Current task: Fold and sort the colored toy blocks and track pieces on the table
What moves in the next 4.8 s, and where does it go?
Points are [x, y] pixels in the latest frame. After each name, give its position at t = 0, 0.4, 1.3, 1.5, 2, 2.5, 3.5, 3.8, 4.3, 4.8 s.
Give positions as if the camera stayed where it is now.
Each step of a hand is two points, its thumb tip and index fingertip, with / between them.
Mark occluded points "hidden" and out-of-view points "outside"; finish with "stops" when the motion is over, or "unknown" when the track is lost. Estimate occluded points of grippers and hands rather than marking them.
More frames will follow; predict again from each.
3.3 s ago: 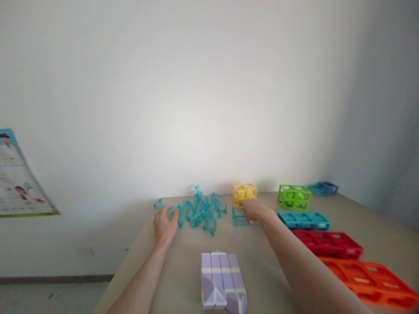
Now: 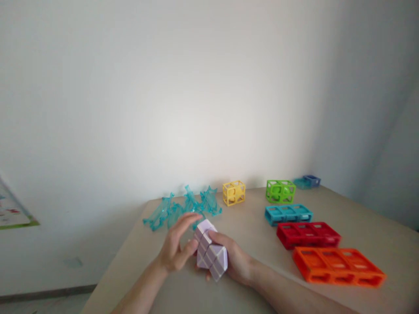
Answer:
lilac snake twist puzzle: [211, 250] [204, 224] [207, 228] [207, 231] [206, 228] [193, 217] [196, 219] [192, 216] [198, 221] [195, 221]
left hand: [195, 236]/[197, 215] [198, 223]/[187, 215] [206, 235]/[196, 223] [208, 237]/[196, 228] [205, 234]/[197, 228] [204, 231]/[201, 226] [205, 233]/[202, 236] [198, 227]/[194, 229] [199, 234]/[201, 230] [200, 233]/[201, 229]
right hand: [209, 233]/[196, 245] [212, 226]/[209, 224] [211, 230]/[208, 235] [209, 232]/[208, 237] [213, 232]/[218, 238] [218, 228]/[206, 238] [213, 222]/[215, 240] [214, 224]/[217, 242] [221, 239]/[227, 253] [216, 236]/[226, 249]

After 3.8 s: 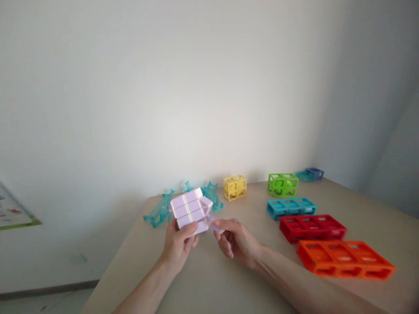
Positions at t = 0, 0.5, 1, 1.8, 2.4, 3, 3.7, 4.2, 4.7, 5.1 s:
lilac snake twist puzzle: [192, 212] [198, 217] [195, 216] [195, 213] [198, 220] [198, 226] [197, 224] [202, 231] [206, 246] [214, 245]
left hand: [198, 223]/[195, 225] [200, 230]/[202, 226] [201, 229]/[202, 225] [199, 220]/[199, 218] [194, 214]/[197, 214] [192, 218]/[195, 223] [196, 225]/[193, 220] [199, 222]/[199, 220] [199, 231]/[194, 240] [197, 223]/[203, 232]
right hand: [215, 219]/[218, 238] [222, 234]/[229, 249] [217, 231]/[228, 244] [211, 229]/[207, 220] [211, 237]/[211, 229] [205, 252]/[212, 249] [199, 248]/[208, 273] [195, 256]/[205, 268] unknown

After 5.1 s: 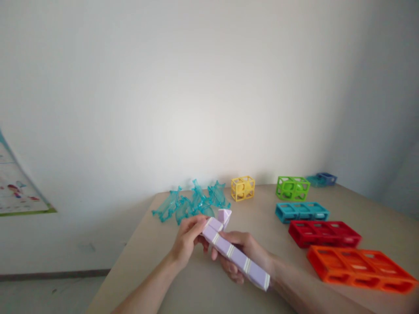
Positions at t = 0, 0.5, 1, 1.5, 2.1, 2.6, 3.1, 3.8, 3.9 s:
lilac snake twist puzzle: [224, 242] [217, 242] [217, 246] [205, 261] [195, 269] [211, 229] [210, 221] stops
left hand: [207, 220]/[213, 229] [210, 234]/[217, 226] [212, 226]/[217, 220] [201, 246]/[218, 251] [210, 255]/[225, 238] [204, 216]/[215, 226] [214, 221]/[214, 229] [208, 222]/[208, 223] [210, 224]/[209, 220]
right hand: [221, 229]/[213, 257] [226, 229]/[227, 258] [221, 226]/[221, 255] [220, 248]/[228, 294] [210, 281]/[205, 291] [217, 238]/[217, 256] [211, 244]/[208, 253] [223, 244]/[216, 237] [219, 245]/[216, 238]

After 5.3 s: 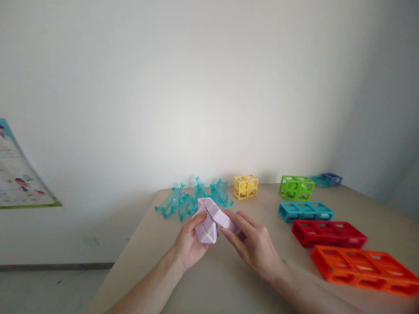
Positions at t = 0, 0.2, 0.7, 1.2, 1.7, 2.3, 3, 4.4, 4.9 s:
lilac snake twist puzzle: [211, 220] [214, 220] [210, 227] [218, 231] [207, 260] [221, 236] [218, 241] [213, 256] [215, 241]
left hand: [207, 212]/[210, 210] [208, 213]/[210, 210] [196, 217]/[205, 207] [206, 219]/[205, 219] [188, 222]/[182, 243] [204, 205]/[206, 210] [213, 214]/[216, 217] [219, 237]/[214, 250] [211, 221]/[209, 248]
right hand: [224, 231]/[220, 215] [225, 228]/[220, 219] [225, 228]/[223, 231] [225, 221]/[225, 252] [220, 253]/[228, 288] [225, 225]/[219, 248] [223, 226]/[219, 254] [216, 239]/[224, 263] [217, 237]/[221, 260]

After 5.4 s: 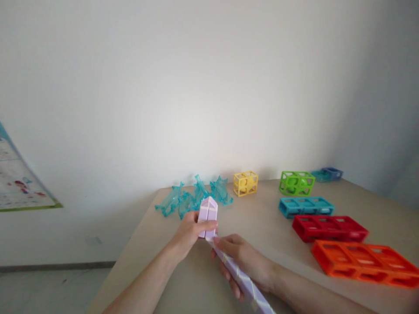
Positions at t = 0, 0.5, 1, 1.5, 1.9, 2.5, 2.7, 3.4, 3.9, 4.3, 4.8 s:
lilac snake twist puzzle: [215, 241] [215, 241] [226, 240] [224, 246] [224, 244] [226, 251] [224, 255] [226, 253] [230, 255] [238, 251] [228, 263]
left hand: [218, 222]/[216, 224] [212, 214]/[211, 221] [205, 209]/[218, 218] [212, 208]/[209, 217] [194, 200]/[203, 206] [210, 210]/[209, 220] [208, 212]/[212, 210] [199, 210]/[205, 220] [213, 218]/[215, 220] [221, 230]/[225, 219] [214, 213]/[212, 227]
right hand: [213, 238]/[212, 257] [209, 247]/[216, 250] [220, 232]/[222, 252] [218, 233]/[212, 249] [222, 230]/[211, 258] [216, 231]/[215, 261] [215, 238]/[213, 270] [219, 239]/[220, 278] [218, 231]/[211, 249] [225, 222]/[220, 241] [213, 236]/[212, 257]

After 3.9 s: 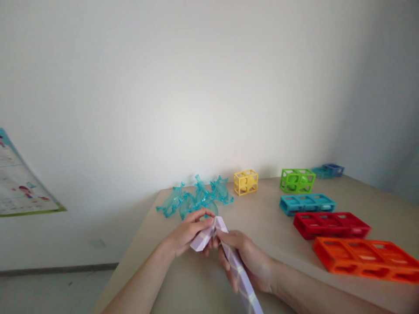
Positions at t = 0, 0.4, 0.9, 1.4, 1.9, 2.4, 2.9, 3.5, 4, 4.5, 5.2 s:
lilac snake twist puzzle: [231, 254] [238, 249] [229, 261] [227, 263] [230, 258] [226, 257] [226, 247] [182, 184] [201, 184] [199, 191] [199, 191]
orange magnetic tile block: [367, 259] [367, 259] [367, 259] [367, 259] [367, 259] [367, 259] [367, 259] [367, 259] [367, 259] [367, 259] [353, 239]
left hand: [213, 217]/[216, 219] [221, 229]/[225, 218] [214, 213]/[212, 226] [214, 218]/[211, 229] [210, 206]/[203, 223] [200, 201]/[194, 216] [170, 191]/[172, 198] [149, 201]/[152, 200] [161, 196]/[165, 190] [187, 203]/[185, 200] [203, 214]/[203, 214]
right hand: [218, 230]/[212, 248] [225, 221]/[220, 240] [214, 235]/[212, 256] [214, 236]/[202, 250] [218, 227]/[215, 246] [210, 241]/[207, 249] [225, 258]/[206, 242] [248, 198]/[223, 207] [235, 211]/[214, 221] [223, 232]/[217, 233] [302, 228]/[296, 203]

